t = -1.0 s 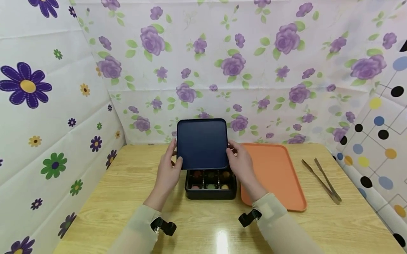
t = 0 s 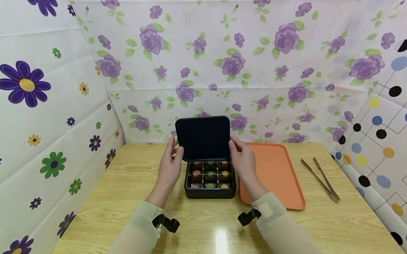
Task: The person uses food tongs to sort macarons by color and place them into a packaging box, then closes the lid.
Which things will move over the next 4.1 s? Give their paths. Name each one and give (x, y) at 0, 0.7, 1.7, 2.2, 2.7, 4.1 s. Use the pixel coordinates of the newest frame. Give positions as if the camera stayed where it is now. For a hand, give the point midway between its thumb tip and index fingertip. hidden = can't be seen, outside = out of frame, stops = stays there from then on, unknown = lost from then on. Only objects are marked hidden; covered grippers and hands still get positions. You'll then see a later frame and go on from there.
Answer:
dark blue square box lid: (203, 138) (205, 143) (210, 159) (210, 165) (211, 168) (210, 169)
left hand: (176, 140) (177, 141) (192, 157) (193, 163) (194, 167) (187, 168)
right hand: (227, 138) (229, 137) (223, 150) (222, 157) (221, 161) (222, 162)

